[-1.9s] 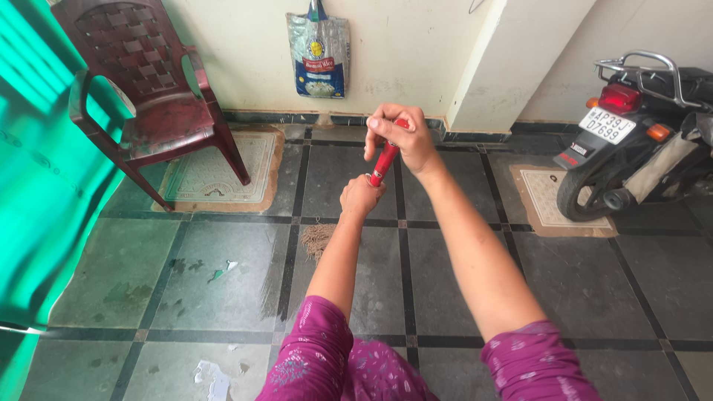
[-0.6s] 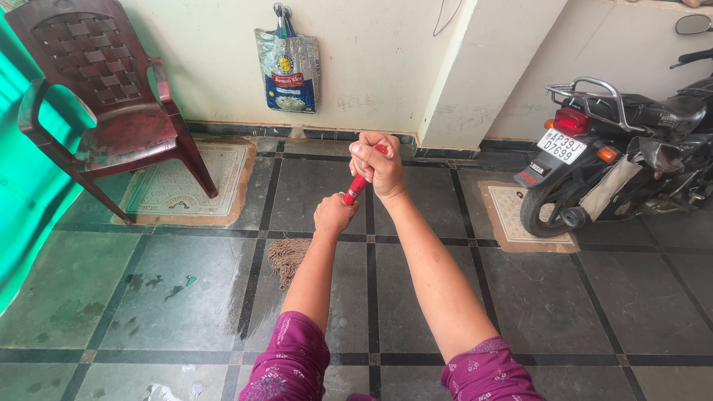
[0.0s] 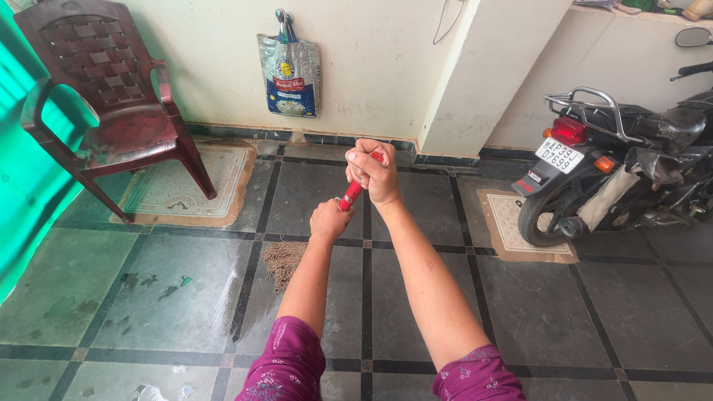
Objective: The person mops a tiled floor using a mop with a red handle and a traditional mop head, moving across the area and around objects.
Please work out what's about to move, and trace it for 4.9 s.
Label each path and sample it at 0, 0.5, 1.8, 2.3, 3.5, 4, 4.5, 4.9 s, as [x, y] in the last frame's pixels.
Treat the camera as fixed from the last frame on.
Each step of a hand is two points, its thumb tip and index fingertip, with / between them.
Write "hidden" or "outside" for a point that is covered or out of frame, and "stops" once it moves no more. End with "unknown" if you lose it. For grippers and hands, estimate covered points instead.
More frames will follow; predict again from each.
red-handled string mop: [345, 204] [345, 203] [329, 203] [309, 210] [351, 217] [351, 215] [348, 219] [354, 215]
left hand: [352, 212]/[345, 213] [352, 210]/[345, 212] [340, 209]/[333, 211] [326, 208]/[317, 212] [371, 225]/[362, 228] [366, 222]/[362, 225] [359, 227]/[354, 223] [363, 224]/[360, 221]
right hand: [352, 153]/[368, 169] [351, 148]/[366, 166] [329, 147]/[343, 166] [292, 159]/[309, 174] [330, 137]/[343, 166] [337, 117]/[360, 142] [344, 174]/[359, 197] [367, 116]/[386, 141]

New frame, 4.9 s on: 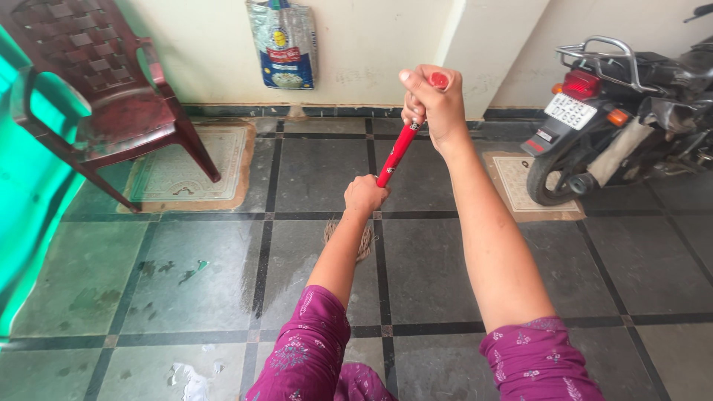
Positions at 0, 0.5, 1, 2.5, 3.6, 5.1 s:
red-handled string mop: [382, 182] [333, 189] [329, 182] [212, 209] [227, 269] [111, 339]
left hand: [385, 191]/[380, 188] [340, 193]/[334, 191] [339, 190]/[332, 187] [250, 208]/[245, 206] [260, 254]/[253, 253] [182, 309]/[174, 303]
right hand: [404, 72]/[425, 98] [329, 155]/[348, 169] [331, 88]/[358, 106] [137, 140]/[175, 151] [163, 227]/[206, 236] outside

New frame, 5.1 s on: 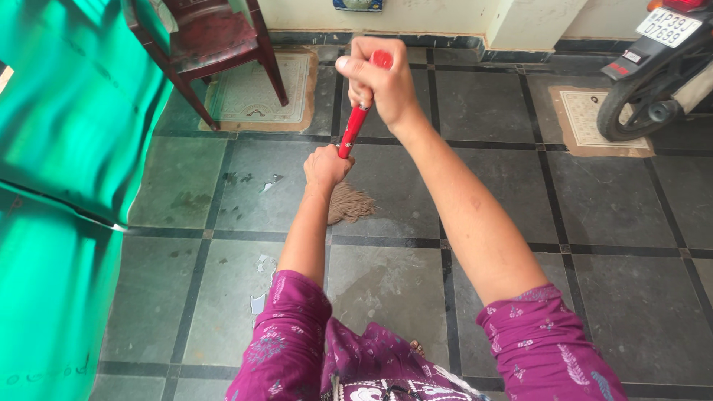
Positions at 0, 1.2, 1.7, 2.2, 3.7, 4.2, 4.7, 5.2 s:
red-handled string mop: [343, 151] [390, 165] [399, 171] [467, 148] [508, 103] [487, 80] [486, 76] [522, 63]
left hand: [351, 161]/[340, 159] [395, 161]/[386, 167] [389, 149]/[380, 158] [471, 145]/[462, 144] [501, 118]/[491, 133] [485, 102]/[477, 115] [479, 100]/[475, 102] [507, 89]/[502, 87]
right hand: [341, 60]/[369, 80] [364, 140]/[395, 140] [403, 155]/[425, 154] [499, 122]/[512, 134] outside outside outside outside

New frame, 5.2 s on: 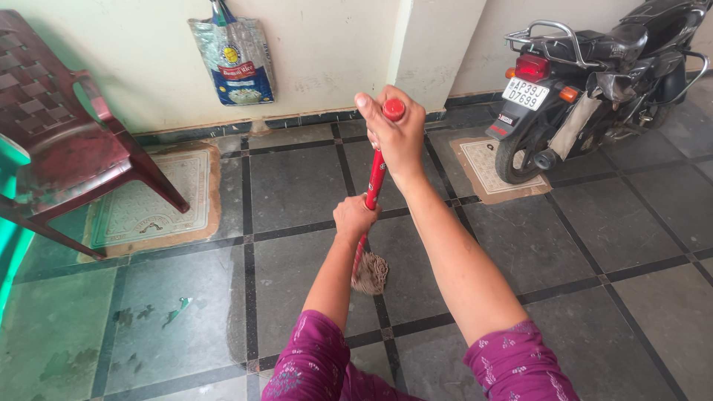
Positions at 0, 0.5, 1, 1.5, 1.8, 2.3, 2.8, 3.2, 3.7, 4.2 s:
red-handled string mop: [371, 204] [361, 212] [361, 187] [315, 202] [303, 198] [231, 229] [192, 222] [169, 200] [154, 191] [161, 173]
left hand: [377, 209]/[373, 205] [356, 197]/[350, 199] [361, 197]/[354, 195] [319, 207]/[310, 208] [312, 203]/[303, 206] [247, 223]/[233, 221] [229, 219]/[220, 218] [209, 187]/[203, 198] [184, 188]/[189, 191] [188, 173]/[191, 174]
right hand: [361, 99]/[386, 124] [343, 195]/[360, 198] [370, 99]/[388, 112] [315, 184]/[330, 185] [291, 126]/[315, 133] [173, 222]/[206, 216] [99, 158]/[136, 160] [70, 134]/[110, 141] [35, 122]/[78, 127] [51, 93]/[90, 102]

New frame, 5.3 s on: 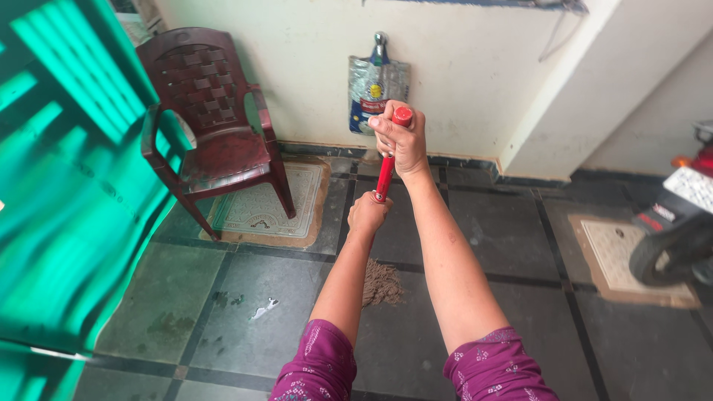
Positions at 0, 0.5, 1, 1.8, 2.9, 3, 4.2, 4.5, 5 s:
red-handled string mop: [380, 196] [348, 208] [337, 216] [347, 219] [379, 212] [381, 212] [328, 230] [306, 223] [255, 217]
left hand: [387, 204]/[384, 203] [363, 211]/[363, 213] [357, 217]/[358, 219] [364, 221]/[362, 225] [390, 219]/[387, 218] [392, 218]/[388, 219] [359, 235]/[350, 233] [339, 230]/[333, 232] [292, 222]/[285, 221]
right hand: [371, 119]/[393, 131] [320, 132]/[342, 144] [306, 144]/[329, 156] [321, 152]/[344, 166] [374, 140]/[398, 153] [376, 139]/[400, 153] [303, 152]/[324, 164] [261, 149]/[283, 161] [196, 175]/[220, 180]

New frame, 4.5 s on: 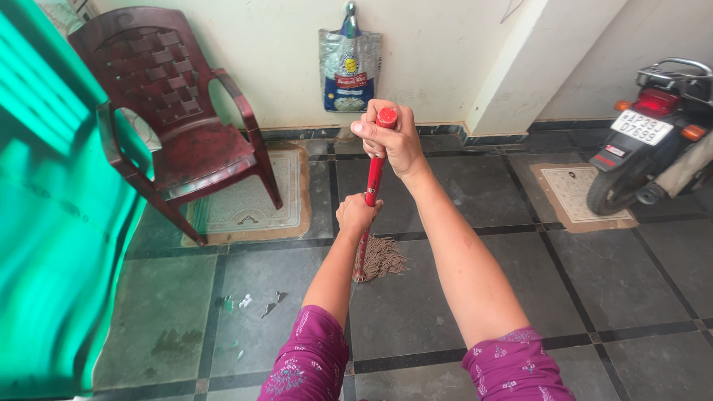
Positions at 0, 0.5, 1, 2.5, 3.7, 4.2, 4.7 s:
red-handled string mop: [370, 199] [314, 202] [247, 211] [229, 146] [234, 128] [182, 164] [147, 184]
left hand: [382, 204]/[372, 207] [329, 204]/[319, 204] [269, 211]/[259, 212] [254, 147]/[250, 151] [257, 133]/[254, 142] [218, 172]/[218, 176] [193, 189]/[190, 195]
right hand: [357, 125]/[380, 134] [290, 161]/[314, 164] [217, 170]/[242, 171] [197, 80]/[220, 90] [208, 54]/[230, 65] [116, 79]/[145, 89] [35, 115]/[73, 117]

